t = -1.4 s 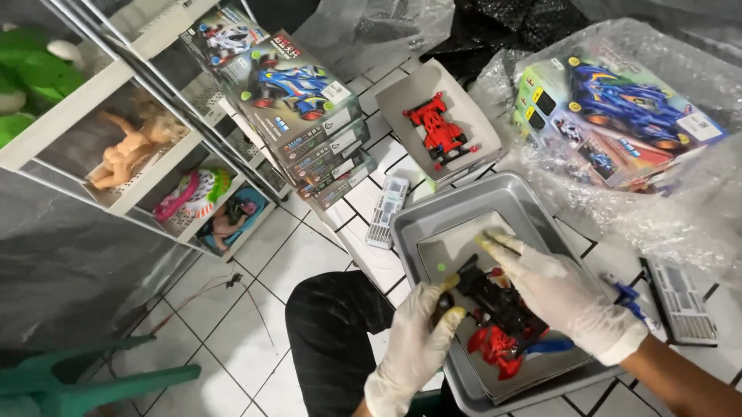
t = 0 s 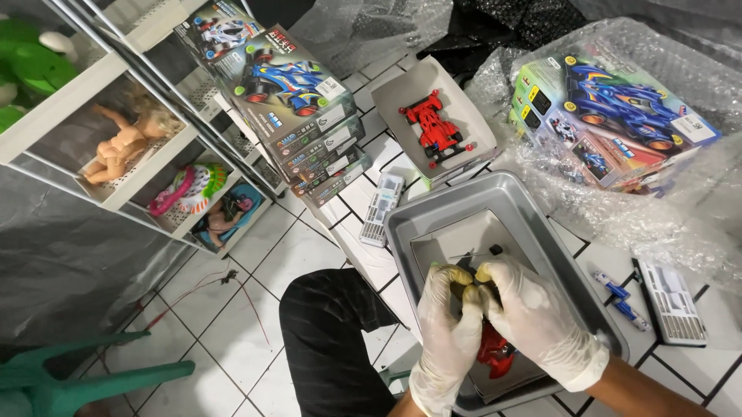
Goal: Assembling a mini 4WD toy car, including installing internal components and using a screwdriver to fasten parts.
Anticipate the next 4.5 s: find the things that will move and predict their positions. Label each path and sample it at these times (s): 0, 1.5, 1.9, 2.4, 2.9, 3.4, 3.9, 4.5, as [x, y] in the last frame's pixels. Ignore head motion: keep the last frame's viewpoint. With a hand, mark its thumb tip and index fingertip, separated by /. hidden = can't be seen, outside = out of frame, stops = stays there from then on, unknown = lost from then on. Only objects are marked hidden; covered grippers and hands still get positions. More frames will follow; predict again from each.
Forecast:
black toy car chassis: [471, 292] [495, 291] [501, 298] [497, 302] stops
left hand: [474, 294]/[470, 284] [496, 283]/[489, 259] [487, 286]/[486, 272] [476, 282]/[477, 273] stops
right hand: [484, 294]/[485, 270] [506, 271]/[485, 234] [498, 286]/[493, 259] [492, 288]/[487, 263] [494, 286]/[485, 260] [492, 284]/[488, 264] [489, 283]/[489, 260] [492, 280]/[493, 257]

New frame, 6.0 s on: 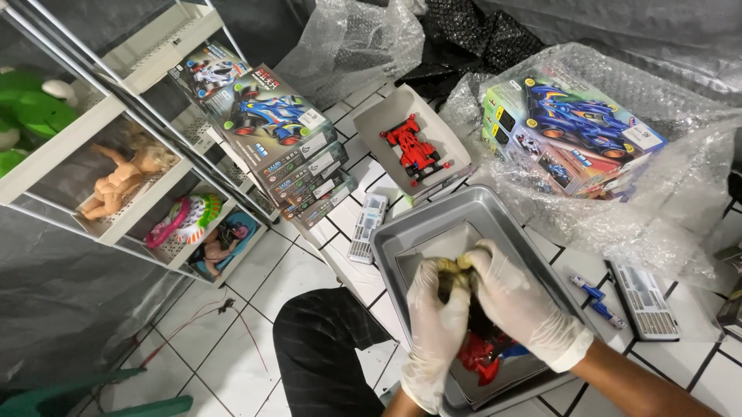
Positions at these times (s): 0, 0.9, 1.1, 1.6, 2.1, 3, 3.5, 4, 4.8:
black toy car chassis: [473, 301] [463, 306] [463, 306] [472, 308] [466, 289] [462, 288] [460, 281] stops
left hand: [461, 283]/[459, 272] [425, 265]/[421, 261] [429, 268]/[426, 268] [439, 269]/[431, 264] [427, 271]/[429, 256] [446, 278]/[432, 238] [464, 302]/[450, 256] [459, 297]/[452, 249] [453, 300]/[459, 258]
right hand: [478, 276]/[469, 260] [483, 312]/[477, 283] [485, 316]/[480, 292] [491, 308]/[484, 286] [489, 287]/[480, 263] [469, 279]/[456, 250] [473, 280]/[465, 255] [471, 281]/[461, 255] [473, 294]/[457, 256]

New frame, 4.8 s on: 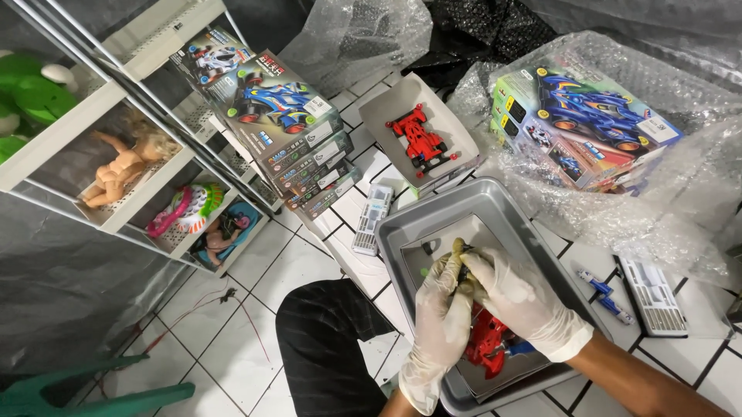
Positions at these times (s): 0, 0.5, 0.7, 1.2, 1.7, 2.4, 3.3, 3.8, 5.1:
black toy car chassis: [466, 278] [469, 277] [464, 276] [465, 283] [459, 280] [453, 280] [445, 279] [443, 279] [463, 283]
left hand: [461, 295]/[468, 253] [464, 291]/[472, 251] [459, 286]/[454, 241] [463, 284]/[457, 252] [452, 279]/[444, 248] [442, 274]/[430, 250] [436, 277]/[425, 252] [434, 278]/[427, 251] [454, 284]/[450, 262]
right hand: [480, 289]/[465, 251] [477, 281]/[465, 251] [474, 275]/[471, 247] [474, 269]/[472, 243] [472, 281]/[467, 264] [478, 277]/[471, 259] [484, 277]/[473, 255] [485, 275]/[480, 255] [475, 269]/[472, 252]

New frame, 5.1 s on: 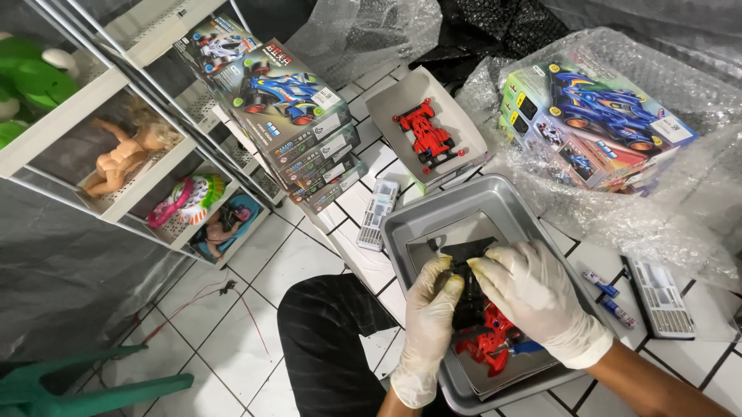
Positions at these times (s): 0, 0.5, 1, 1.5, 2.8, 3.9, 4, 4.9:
black toy car chassis: [467, 283] [441, 267] [436, 258] [487, 261] [483, 248] stops
red toy car body shell: [490, 337] [490, 337] [490, 337] [490, 337] [468, 289] [436, 289] [433, 289] [451, 272]
left hand: [457, 283]/[454, 260] [421, 266]/[413, 246] [419, 265]/[408, 244] [429, 288]/[422, 276] [433, 281]/[431, 273] [451, 288]/[444, 272] [438, 286]/[437, 273] [463, 292]/[451, 271]
right hand: [481, 268]/[478, 251] [485, 284]/[483, 265] [474, 303]/[477, 272] [542, 275]/[523, 257] [505, 292]/[491, 260] [479, 301]/[474, 279] [490, 298]/[484, 275] [510, 326]/[505, 318]

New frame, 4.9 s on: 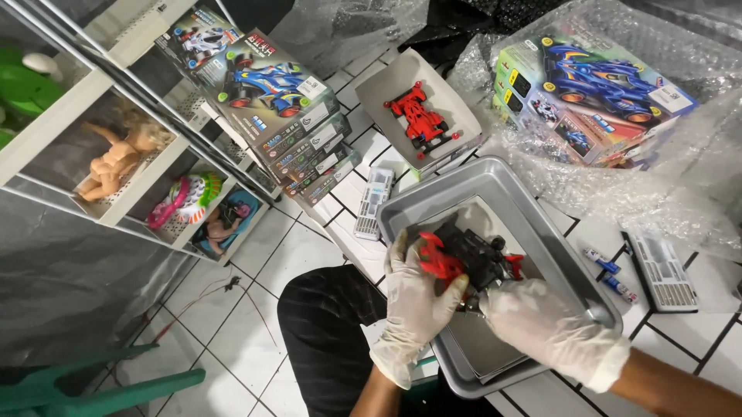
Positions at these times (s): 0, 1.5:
black toy car chassis: [473, 253] [428, 237]
red toy car body shell: [443, 262] [467, 305]
right hand: [511, 311]/[506, 304] [539, 254]/[523, 234]

